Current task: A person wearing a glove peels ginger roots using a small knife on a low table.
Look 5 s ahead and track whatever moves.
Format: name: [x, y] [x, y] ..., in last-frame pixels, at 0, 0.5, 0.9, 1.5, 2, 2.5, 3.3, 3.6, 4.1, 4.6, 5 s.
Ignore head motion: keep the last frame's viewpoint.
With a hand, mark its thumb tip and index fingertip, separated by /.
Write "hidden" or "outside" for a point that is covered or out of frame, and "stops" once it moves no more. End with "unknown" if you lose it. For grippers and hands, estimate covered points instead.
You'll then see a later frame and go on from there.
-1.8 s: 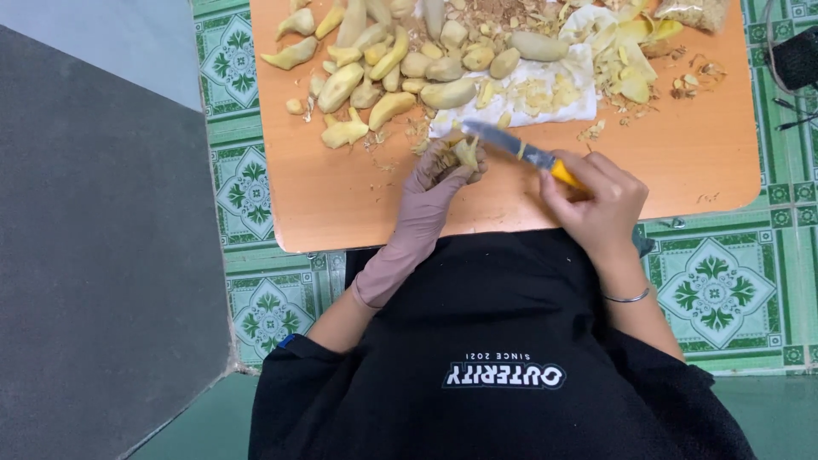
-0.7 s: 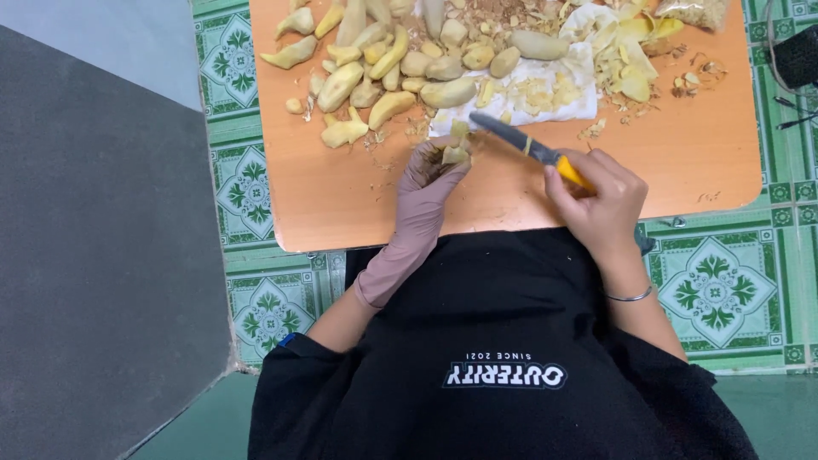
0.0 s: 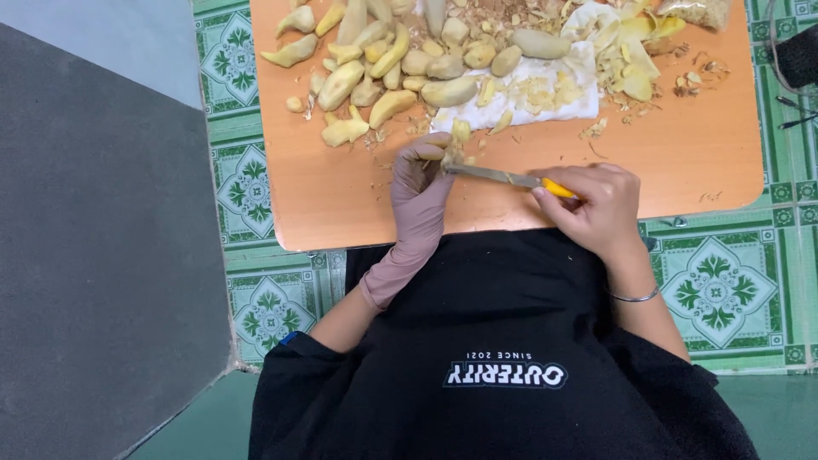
small knife with yellow handle: [513, 179] [511, 174] [515, 176] [508, 172] [511, 171] [528, 157] [529, 159] [524, 183] [530, 167] [530, 172] [525, 183]
small knobby piece of ginger: [451, 156] [451, 154] [452, 155] [447, 157] [448, 158] [442, 144] [465, 156] [470, 161] [481, 173] [478, 172] [473, 164]
left hand: [460, 157]/[440, 155] [461, 156]/[441, 157] [460, 158]/[442, 157] [457, 157]/[441, 156] [464, 160]/[445, 155] [455, 156]/[440, 138] [475, 171]/[461, 123] [474, 189]/[481, 135] [490, 190]/[488, 147] [485, 185]/[483, 138] [479, 179]/[475, 135]
right hand: [540, 188]/[544, 180] [536, 186]/[540, 173] [541, 188]/[546, 177] [534, 186]/[540, 173] [536, 185]/[540, 172] [543, 177]/[552, 166] [551, 179]/[554, 177] [548, 194]/[558, 187] [554, 181]/[565, 176] [549, 187]/[563, 178] [546, 193]/[561, 184]

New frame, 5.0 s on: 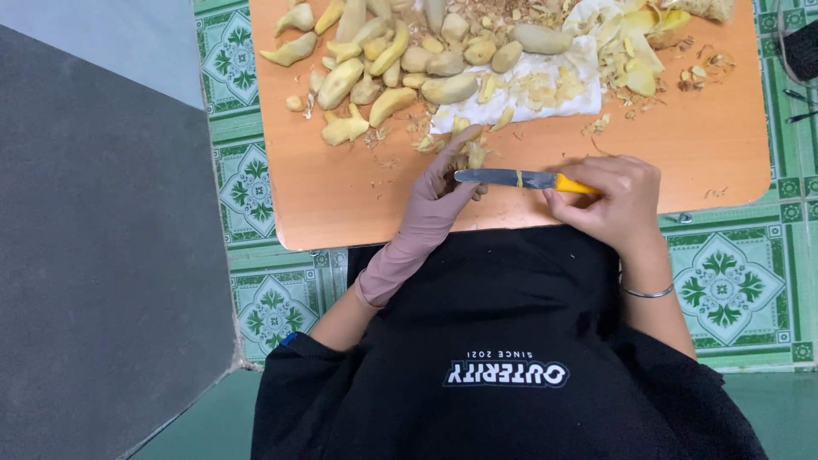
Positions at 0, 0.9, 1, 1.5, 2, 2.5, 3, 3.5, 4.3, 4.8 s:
small knobby piece of ginger: [473, 160] [475, 160] [474, 160] [476, 162] [477, 164] [480, 178] [476, 157] stops
left hand: [479, 176]/[474, 131] [480, 183]/[488, 148] [475, 192]/[497, 144] [484, 182]/[483, 127] [479, 186]/[483, 134] [483, 193]/[494, 144] [483, 181]/[477, 129] stops

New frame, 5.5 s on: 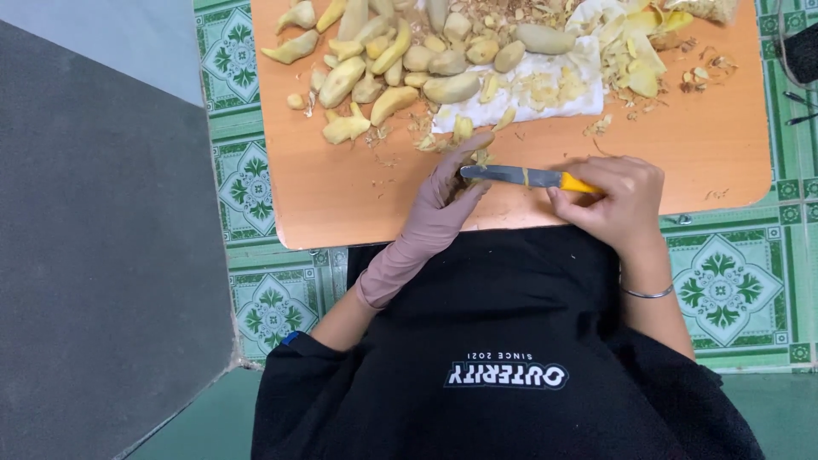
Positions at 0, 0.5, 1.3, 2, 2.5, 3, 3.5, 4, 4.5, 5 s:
small knife with yellow handle: [530, 176] [532, 171] [528, 179] [547, 144] [545, 139] [536, 141] [535, 138] [535, 139] [514, 174] [527, 161]
small knobby piece of ginger: [478, 164] [479, 175] [475, 153] [471, 152] [464, 125] [461, 130] [459, 131] [468, 146] [468, 148] [486, 165]
left hand: [492, 183]/[485, 131] [491, 187]/[491, 138] [477, 173]/[473, 125] [467, 169]/[466, 128] [469, 145]/[453, 99] [468, 147]/[454, 103] [463, 148]/[453, 101] [479, 166]/[468, 117] [471, 179]/[461, 125] [487, 182]/[484, 142]
right hand: [547, 187]/[565, 180] [549, 182]/[567, 175] [544, 188]/[567, 180] [564, 159]/[577, 163] [565, 155]/[587, 154] [564, 149]/[570, 166] [562, 145]/[569, 160] [558, 158]/[566, 154] [535, 182]/[557, 179] [544, 174]/[563, 172]

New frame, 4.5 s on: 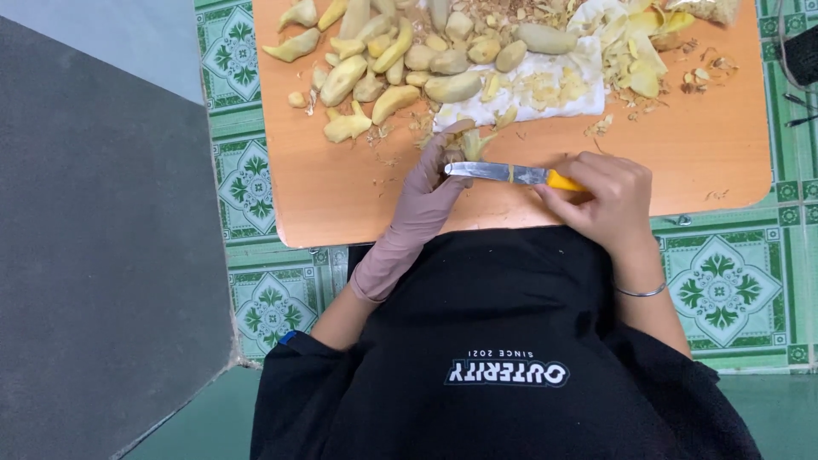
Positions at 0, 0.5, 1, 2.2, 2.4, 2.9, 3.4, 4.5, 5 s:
small knife with yellow handle: [516, 174] [529, 162] [525, 163] [529, 154] [527, 172] [524, 173] [530, 166] [535, 170] [533, 178]
small knobby piece of ginger: [470, 148] [488, 165] [487, 166] [491, 165] [483, 156] [483, 158] [491, 171] stops
left hand: [473, 179]/[464, 125] [490, 182]/[487, 142] [495, 183]/[490, 143] [489, 184]/[486, 150] [494, 180]/[482, 139] [494, 184]/[486, 137] [492, 184]/[494, 153] [494, 191]/[496, 153] [488, 187]/[492, 144]
right hand: [537, 182]/[559, 179] [546, 174]/[565, 172] [546, 176]/[565, 173] [551, 170]/[570, 167] [546, 181]/[563, 176] [541, 183]/[562, 180] [548, 177]/[567, 175] [549, 181]/[570, 179] [548, 186]/[570, 184]

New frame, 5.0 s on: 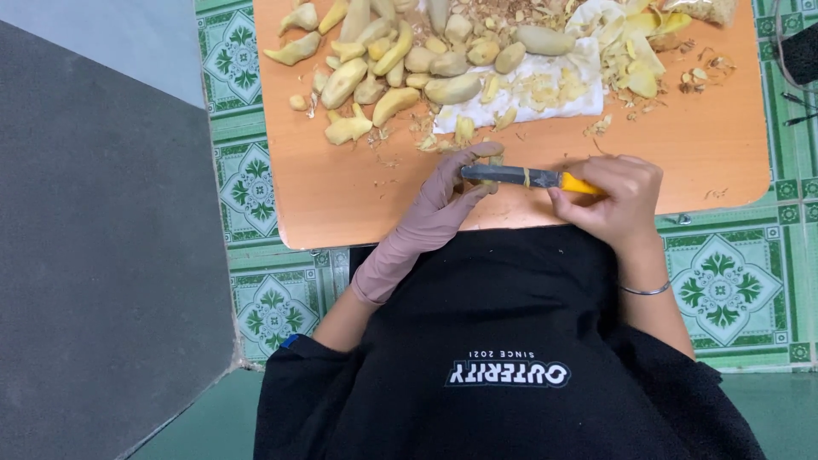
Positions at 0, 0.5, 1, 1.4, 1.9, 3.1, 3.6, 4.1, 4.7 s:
small knife with yellow handle: [532, 178] [532, 175] [538, 167] [545, 168] [530, 177] [526, 179] [535, 171] stops
small knobby piece of ginger: [488, 175] [492, 183] [477, 164] [477, 163] [475, 160] [470, 163] [465, 158] [472, 154] [465, 154]
left hand: [486, 187]/[490, 145] [498, 188]/[502, 161] [481, 174]/[484, 130] [479, 172]/[485, 137] [470, 173]/[484, 134] [462, 181]/[473, 141] [462, 169]/[471, 133] [474, 165]/[487, 128] [459, 170]/[462, 134]

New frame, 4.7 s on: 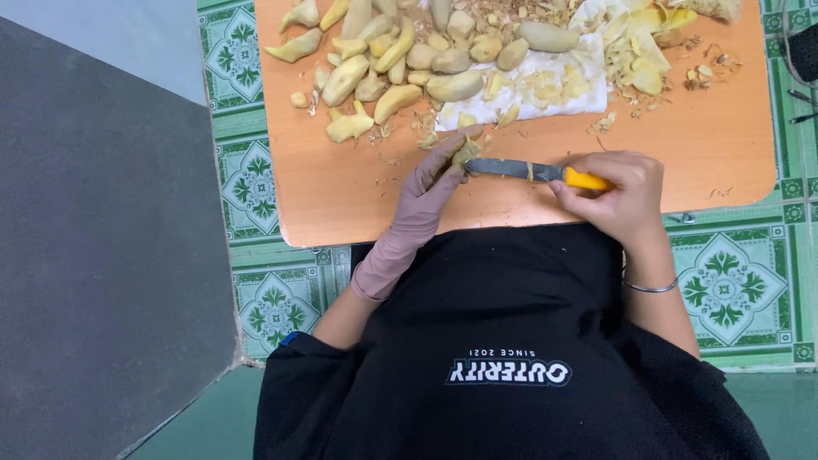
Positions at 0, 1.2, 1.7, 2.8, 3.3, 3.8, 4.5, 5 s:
small knife with yellow handle: [536, 171] [533, 170] [533, 170] [528, 174] [528, 175] [530, 177] [506, 181] [509, 179]
small knobby piece of ginger: [467, 153] [468, 163] [469, 167] [491, 179] [483, 164] [482, 171] [472, 188] [473, 188]
left hand: [460, 169]/[463, 133] [471, 176]/[476, 139] [473, 178]/[480, 140] [494, 189]/[510, 172] [493, 183]/[493, 140] [488, 187]/[493, 150] [490, 204]/[487, 158] [505, 192]/[488, 173]
right hand: [552, 182]/[570, 177] [551, 182]/[569, 177] [549, 182]/[569, 177] [544, 183]/[562, 180] [543, 183]/[571, 177] [546, 185]/[572, 182] [525, 188]/[553, 182] [528, 186]/[557, 185]

